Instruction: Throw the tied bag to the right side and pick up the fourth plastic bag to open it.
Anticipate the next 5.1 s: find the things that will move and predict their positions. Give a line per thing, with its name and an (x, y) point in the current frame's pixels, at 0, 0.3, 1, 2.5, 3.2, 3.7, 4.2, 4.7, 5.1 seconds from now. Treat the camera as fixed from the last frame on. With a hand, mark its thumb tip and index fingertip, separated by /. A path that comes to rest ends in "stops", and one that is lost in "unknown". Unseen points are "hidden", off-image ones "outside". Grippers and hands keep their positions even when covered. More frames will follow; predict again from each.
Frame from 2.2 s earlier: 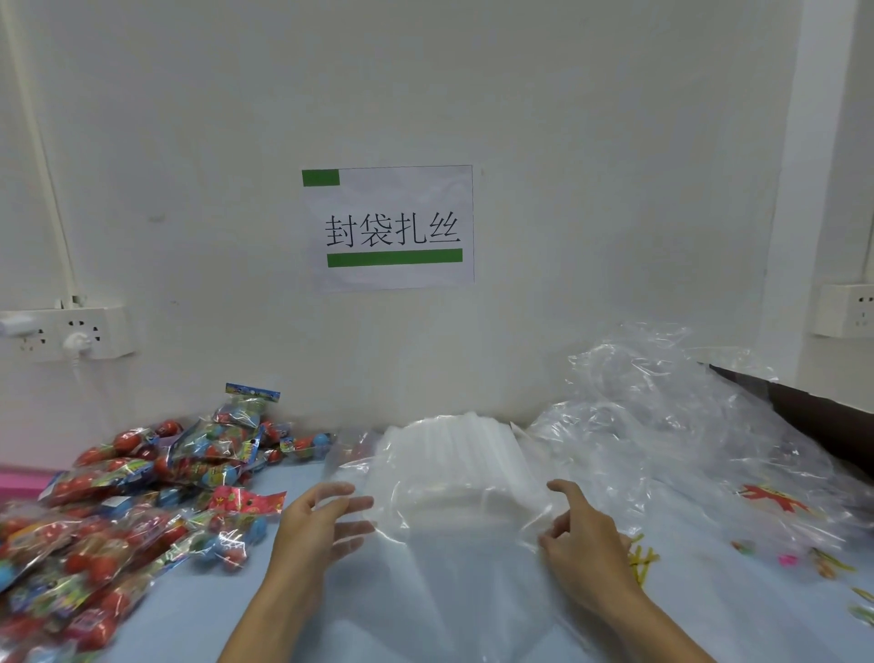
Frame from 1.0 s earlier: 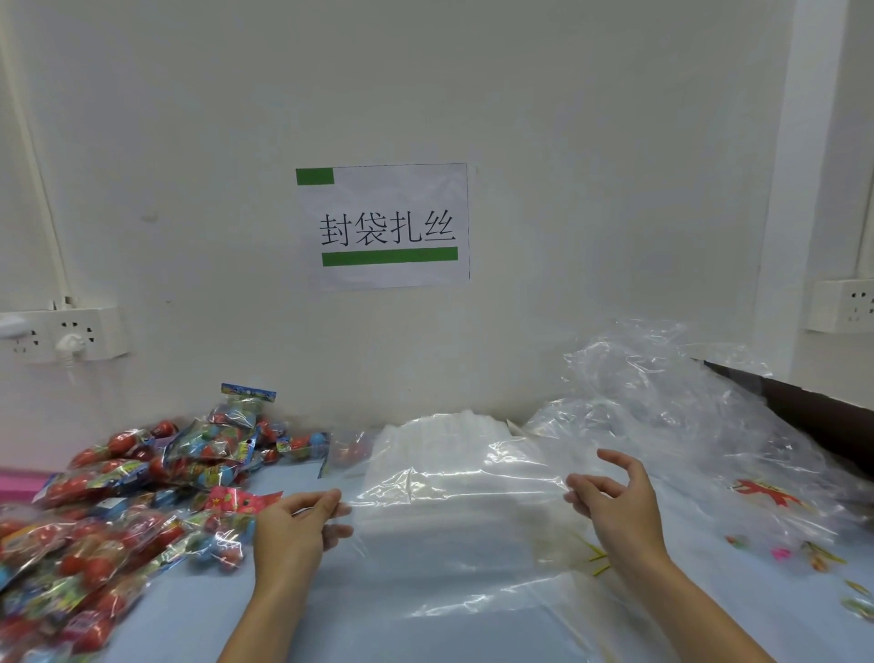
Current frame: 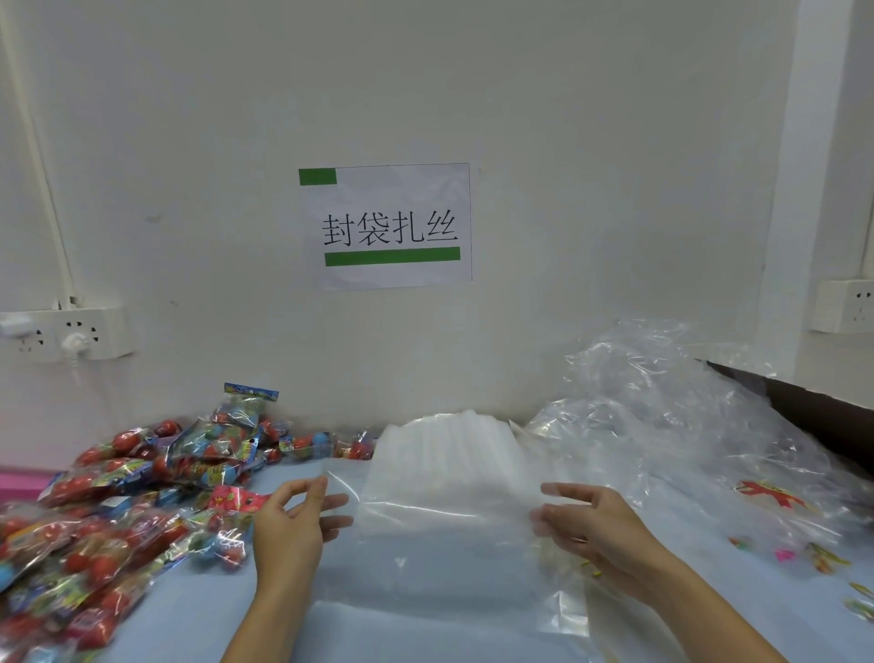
clear plastic bag: (444, 547) (445, 549) (486, 500) (445, 510) (433, 507) (445, 507) (439, 502) (438, 511) (437, 513)
left hand: (321, 478)/(327, 485) (319, 477)/(324, 484) (396, 493)/(393, 479) (439, 513)/(456, 511) (375, 480)/(387, 471) (424, 519)/(434, 501) (413, 512)/(411, 476) (387, 522)/(395, 529) (388, 511)/(387, 478)
right hand: (541, 515)/(540, 492) (545, 508)/(547, 490) (580, 463)/(593, 452) (437, 504)/(471, 479) (476, 505)/(481, 474) (453, 515)/(461, 497) (470, 508)/(474, 494) (489, 524)/(487, 534) (488, 514)/(487, 493)

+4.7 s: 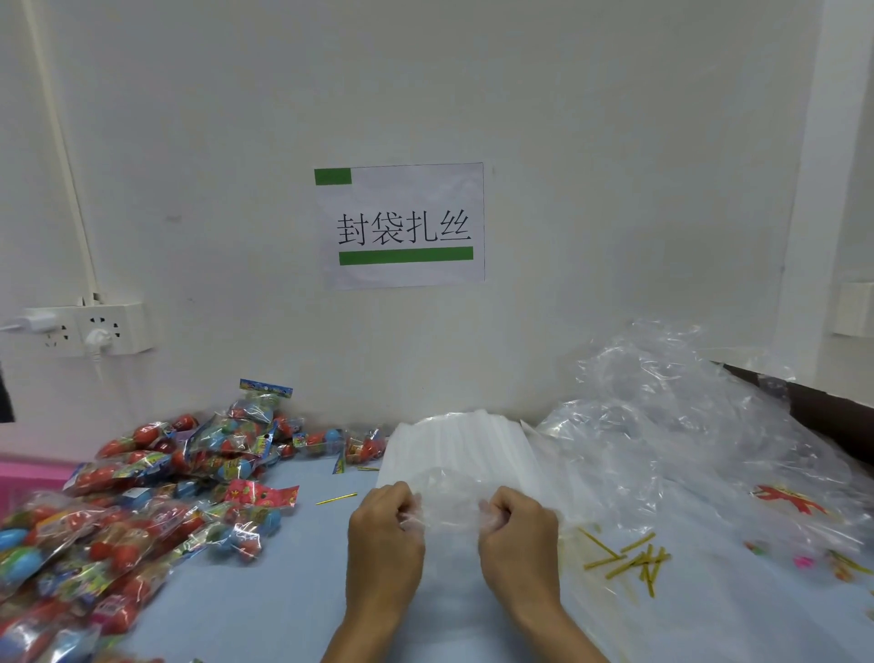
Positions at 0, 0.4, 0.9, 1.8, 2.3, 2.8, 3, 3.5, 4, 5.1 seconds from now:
left hand: (400, 519)/(408, 526) (400, 507)/(400, 475) (368, 525)/(385, 518) (386, 527)/(401, 512) (410, 530)/(430, 480) (441, 503)/(408, 494) (369, 507)/(377, 500) (408, 509)/(404, 528) (393, 523)/(395, 513) (398, 478)/(412, 520)
right hand: (501, 523)/(499, 533) (500, 513)/(499, 492) (518, 536)/(510, 524) (498, 531)/(493, 515) (482, 526)/(478, 501) (508, 505)/(515, 493) (522, 485)/(521, 479) (487, 512)/(487, 509) (510, 514)/(507, 510) (498, 486)/(511, 513)

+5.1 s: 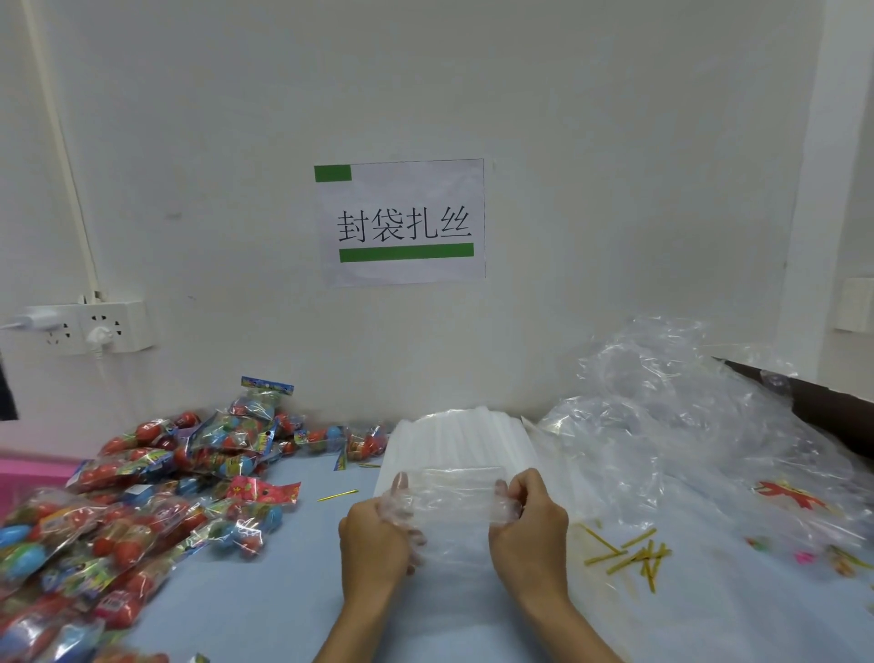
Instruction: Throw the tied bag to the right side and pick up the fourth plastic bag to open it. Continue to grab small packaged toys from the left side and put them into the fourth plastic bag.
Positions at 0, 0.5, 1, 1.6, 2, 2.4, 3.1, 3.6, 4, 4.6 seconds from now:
clear plastic bag: (453, 513) (448, 512) (449, 487) (460, 473) (469, 469) (542, 445) (586, 553) stops
toy egg packet with red header: (249, 517) (249, 517) (249, 517) (249, 517) (249, 517) (249, 517) (249, 517) (251, 507) (311, 473) (453, 546)
left hand: (399, 474)/(413, 517) (408, 519)/(419, 488) (446, 492)/(401, 460) (441, 498)/(420, 477) (481, 522)/(426, 444) (446, 488)/(418, 449) (343, 491)/(337, 487) (278, 528)/(267, 499) (303, 482)/(317, 481) (431, 547)/(447, 523)
right hand: (499, 482)/(511, 509) (478, 511)/(480, 512) (514, 496)/(510, 480) (454, 505)/(452, 508) (470, 511)/(464, 503) (510, 477)/(504, 482) (453, 534)/(429, 537) (445, 539)/(423, 531) (452, 538)/(428, 536) (448, 523)/(437, 523)

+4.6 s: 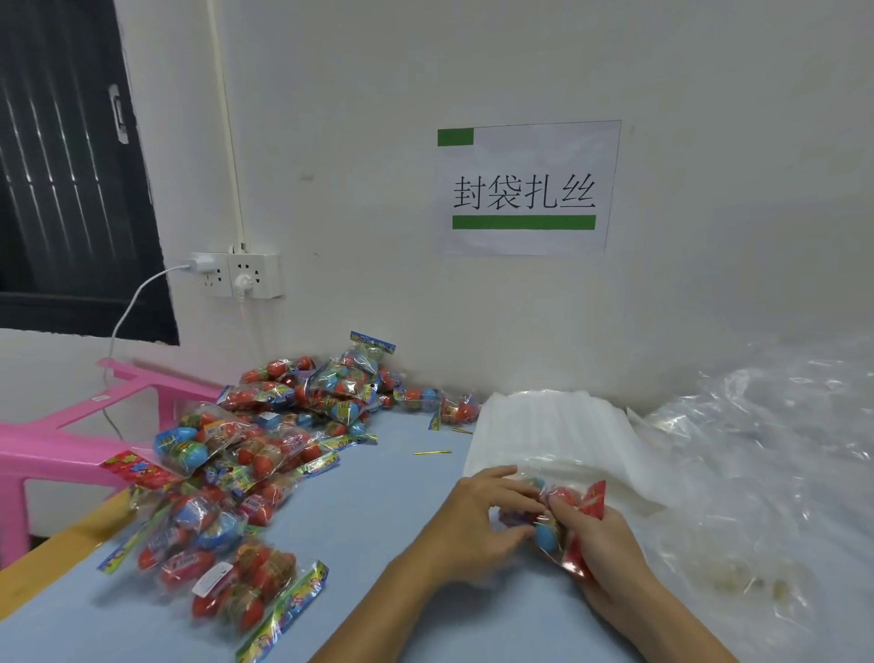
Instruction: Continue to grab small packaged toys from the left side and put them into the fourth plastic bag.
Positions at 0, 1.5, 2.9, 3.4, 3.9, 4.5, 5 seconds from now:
toy egg packet with red header: (557, 522) (550, 518) (556, 515) (550, 513) (551, 508) (570, 497) (592, 510)
orange-red toy egg packet with blue-green header: hidden hidden (326, 446) (505, 404) (475, 434) (502, 450) (545, 472)
left hand: (529, 520)/(547, 499) (325, 419)/(287, 398) (321, 460)/(332, 430) (489, 396)/(499, 386) (467, 439)/(469, 425) (500, 431)/(489, 423) (531, 456)/(519, 454)
right hand: (547, 499)/(533, 497) (543, 500)/(545, 485) (546, 503)/(544, 487) (536, 504)/(538, 489) (546, 504)/(551, 490) (555, 488)/(553, 484) (563, 481)/(557, 477)

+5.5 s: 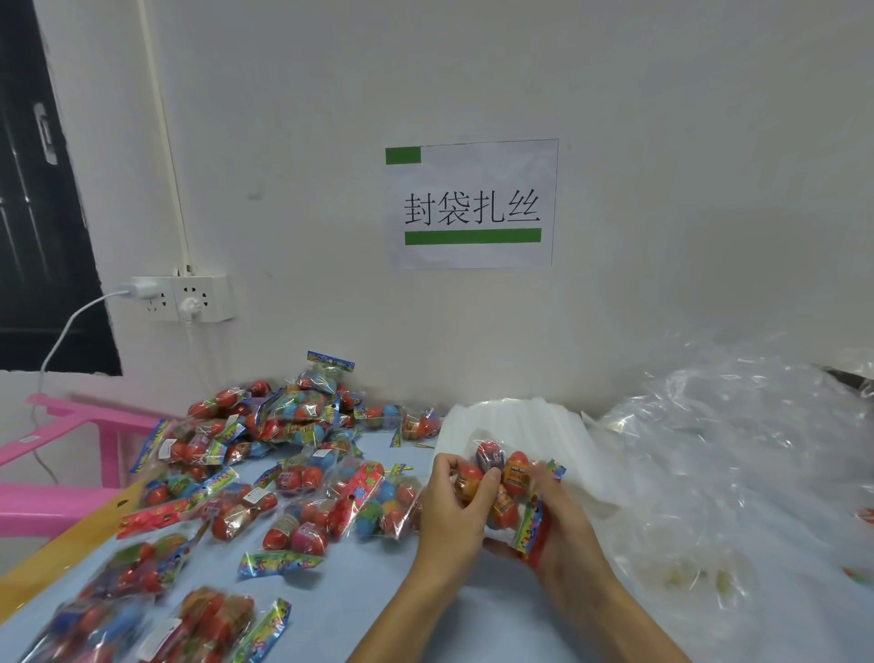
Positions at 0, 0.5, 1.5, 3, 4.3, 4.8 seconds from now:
clear plastic bag: (679, 554) (679, 554) (679, 554) (505, 442) (517, 452) (514, 453)
toy egg packet with red header: (526, 526) (519, 519) (567, 451) (587, 480) (556, 495) (555, 481)
orange-red toy egg packet with blue-green header: (503, 488) (513, 491) (559, 435) (588, 467) (556, 476) (555, 475)
left hand: (497, 469)/(478, 473) (497, 460)/(479, 442) (511, 513)/(524, 485) (491, 494)/(468, 421) (489, 463)/(494, 437) (517, 470)/(498, 432)
right hand: (529, 463)/(495, 468) (492, 499)/(499, 484) (553, 431)/(555, 421) (574, 454)/(570, 451) (535, 474)/(535, 463) (525, 487)/(538, 473)

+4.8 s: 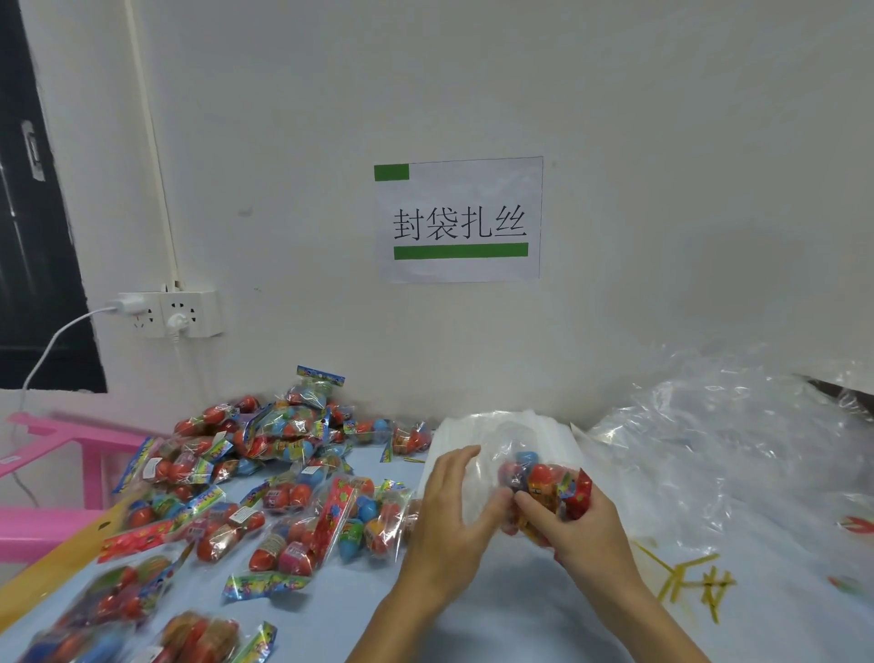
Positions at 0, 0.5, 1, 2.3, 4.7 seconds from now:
clear plastic bag: (503, 468) (516, 467) (503, 494) (529, 477) (543, 494)
toy egg packet with red header: (544, 495) (541, 498) (517, 518) (542, 507) (535, 488)
orange-red toy egg packet with blue-green header: (544, 489) (544, 494) (517, 514) (542, 503) (535, 480)
left hand: (505, 485)/(486, 447) (502, 494)/(505, 488) (496, 472)/(491, 452) (502, 502)/(506, 494) (497, 473)/(500, 470)
right hand: (513, 502)/(526, 487) (508, 507)/(533, 481) (492, 540)/(500, 485) (511, 505)/(527, 492) unknown

